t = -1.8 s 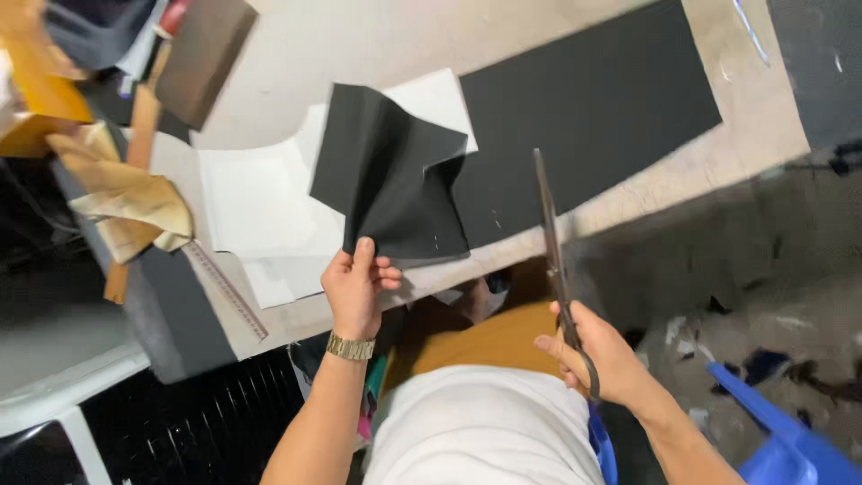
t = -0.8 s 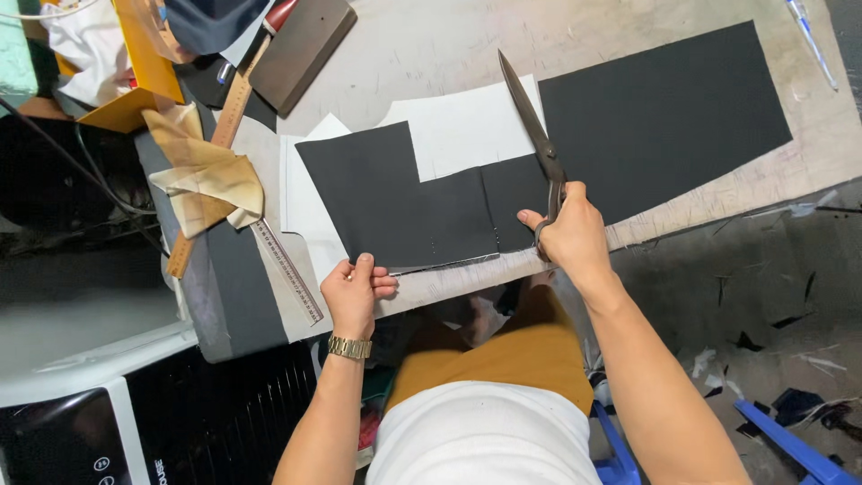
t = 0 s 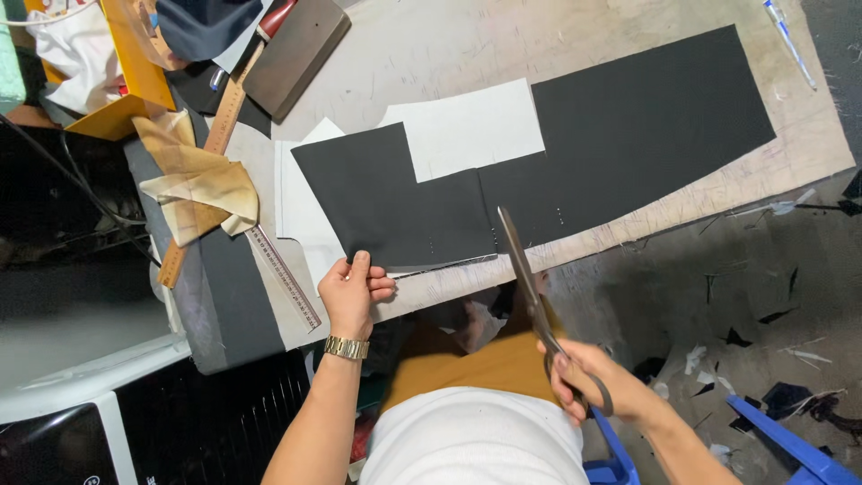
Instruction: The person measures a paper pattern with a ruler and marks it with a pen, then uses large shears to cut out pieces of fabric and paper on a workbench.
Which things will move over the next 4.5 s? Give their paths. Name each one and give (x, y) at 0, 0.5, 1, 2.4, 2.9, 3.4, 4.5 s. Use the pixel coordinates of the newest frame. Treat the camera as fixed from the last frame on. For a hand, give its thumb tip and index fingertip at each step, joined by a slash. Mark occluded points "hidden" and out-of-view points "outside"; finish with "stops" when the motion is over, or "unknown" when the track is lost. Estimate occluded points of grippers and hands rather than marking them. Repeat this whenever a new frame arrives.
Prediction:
large metal shears: (539, 313) (538, 341) (525, 334) outside stops
small black fabric piece with white backing: (384, 202) (385, 199) (382, 200) (321, 246) (180, 207) (210, 223) (192, 245)
long black fabric panel with white pattern backing: (606, 137) (606, 137) (606, 137) (606, 137) (606, 137) (519, 151) outside
left hand: (365, 253)/(366, 272) (366, 253)/(366, 272) (367, 253)/(368, 272) (243, 279)/(229, 267) (155, 265)/(136, 246) (229, 259)/(225, 265) (325, 128)/(266, 108)
right hand: (552, 358)/(526, 351) (559, 379)/(531, 388) (544, 372)/(513, 370) outside (574, 148)/(570, 125) (525, 133)/(527, 116) outside

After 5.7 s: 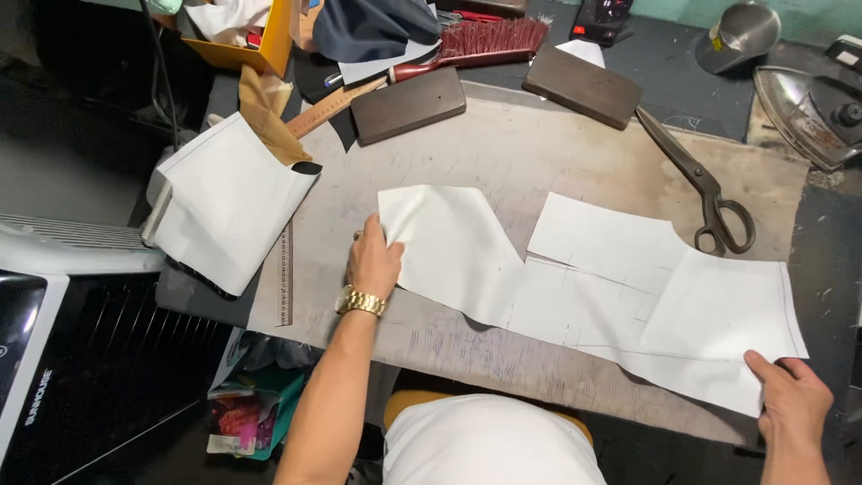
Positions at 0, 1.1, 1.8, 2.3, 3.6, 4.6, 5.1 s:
long black fabric panel with white pattern backing: (586, 290) (553, 285) stops
metal ruler: (287, 269) (296, 278) (469, 154) (467, 141) stops
wooden ruler: (321, 112) (321, 112) (321, 112) (343, 102) (485, 274) (486, 270) (489, 258)
left hand: (397, 243)/(367, 211) (314, 350)/(308, 346) (400, 170)/(403, 164) (329, 123)/(323, 118) (478, 313)/(465, 289) (477, 311)/(466, 288) (474, 289)/(471, 265)
right hand: (744, 350)/(768, 357) (739, 320)/(758, 310) (723, 306)/(745, 303) (725, 307)/(746, 308) (734, 306)/(768, 297) stops

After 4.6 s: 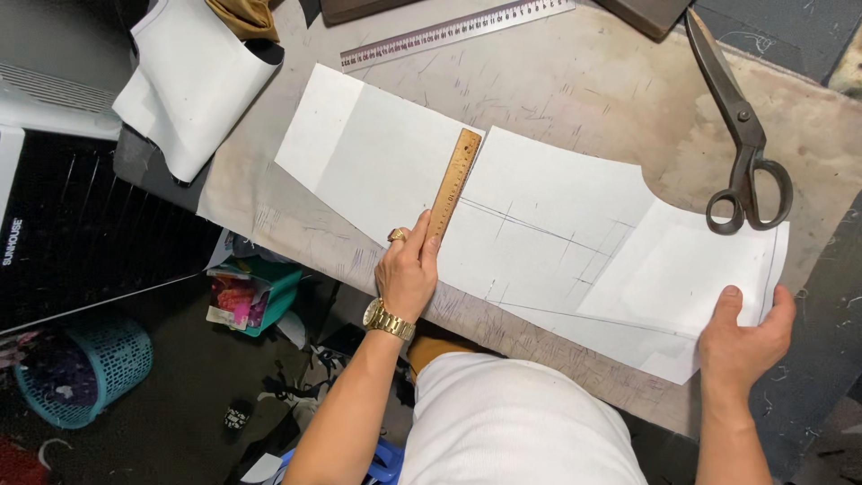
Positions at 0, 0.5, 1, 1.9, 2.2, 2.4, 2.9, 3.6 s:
large metal shears: (742, 124) (742, 124) (742, 124) (755, 178) (608, 358) (578, 383) (570, 372) (568, 361)
wooden ruler: (448, 195) (453, 181) (457, 38) hidden hidden hidden hidden hidden
left hand: (433, 240)/(426, 213) (431, 216)/(433, 187) (491, 64)/(521, 33) (337, 204)/(320, 184) (339, 208)/(329, 190) (342, 210)/(337, 194) (346, 204)/(343, 190) (346, 204)/(343, 191)
right hand: (733, 291)/(779, 288) (738, 294)/(782, 291) (734, 312)/(771, 311) (739, 226)/(767, 209) (607, 403)/(637, 373) (585, 427)/(624, 397) (563, 404)/(613, 388) (553, 397)/(611, 385)

